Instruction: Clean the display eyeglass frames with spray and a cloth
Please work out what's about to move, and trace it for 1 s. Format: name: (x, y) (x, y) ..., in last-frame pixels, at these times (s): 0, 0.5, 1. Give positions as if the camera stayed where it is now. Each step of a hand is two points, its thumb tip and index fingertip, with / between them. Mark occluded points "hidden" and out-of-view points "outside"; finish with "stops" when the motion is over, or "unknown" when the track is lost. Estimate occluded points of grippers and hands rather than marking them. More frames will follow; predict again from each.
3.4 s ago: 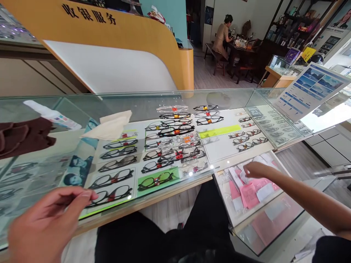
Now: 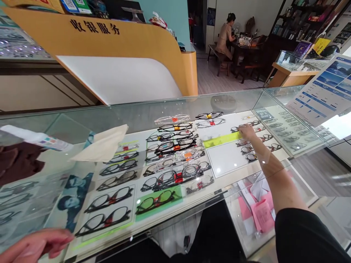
right hand: (241, 130)/(239, 129) (263, 221)/(270, 222) (216, 121)/(215, 119)

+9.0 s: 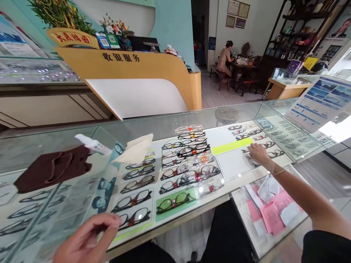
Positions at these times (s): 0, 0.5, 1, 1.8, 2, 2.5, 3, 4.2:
dark thin eyeglass frames with red tag: (199, 175) (199, 175) (200, 167) (199, 165) (201, 166) (283, 219) (240, 169) (235, 167)
right hand: (251, 151)/(249, 150) (250, 197)/(256, 202) (205, 161)/(205, 162) (203, 161)/(203, 162) (207, 163)/(207, 165) (283, 216)/(283, 224) (241, 168)/(240, 169) (235, 160)/(231, 159)

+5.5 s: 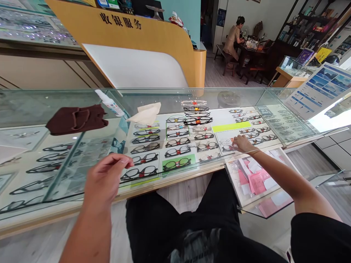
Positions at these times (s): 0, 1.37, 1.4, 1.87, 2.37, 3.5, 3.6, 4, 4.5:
black eyeglass frames with orange tag: (198, 121) (198, 121) (198, 121) (196, 122) (260, 183) (225, 134) stops
right hand: (233, 146)/(232, 147) (221, 166)/(224, 166) (215, 156)/(217, 156) (197, 127)/(201, 126) (264, 185)/(261, 187) (229, 138)/(228, 138) (233, 142)/(233, 144) (235, 175)/(248, 177) (197, 112)/(198, 112)

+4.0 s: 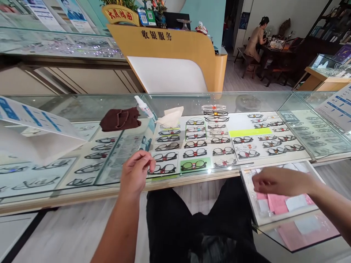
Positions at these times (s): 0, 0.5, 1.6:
bunch of two black eyeglass frames: (216, 116) (215, 115) (279, 184)
left hand: (151, 155)/(149, 161) (156, 155)/(154, 160) (159, 161)/(154, 164)
right hand: (254, 187)/(268, 193) (216, 116)/(217, 116) (284, 186)/(284, 191)

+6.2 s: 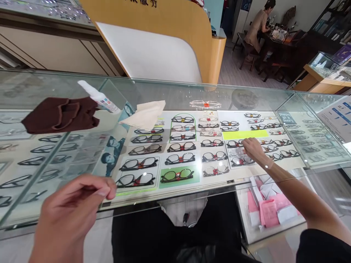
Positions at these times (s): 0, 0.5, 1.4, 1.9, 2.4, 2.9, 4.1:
clear eyeglass frames with red tag: (206, 104) (206, 104) (205, 103) (228, 122) (241, 129) (277, 224) (229, 120)
left hand: (108, 186)/(103, 192) (114, 186)/(107, 192) (123, 179)/(119, 181) (112, 176)/(116, 179) (111, 179)/(112, 182) (115, 187)/(112, 190) unknown
right hand: (247, 145)/(242, 146) (259, 190)/(257, 183) (201, 110)/(207, 107) (230, 124)/(226, 120) (245, 130)/(239, 127) (302, 228)/(280, 216) (230, 123)/(230, 120)

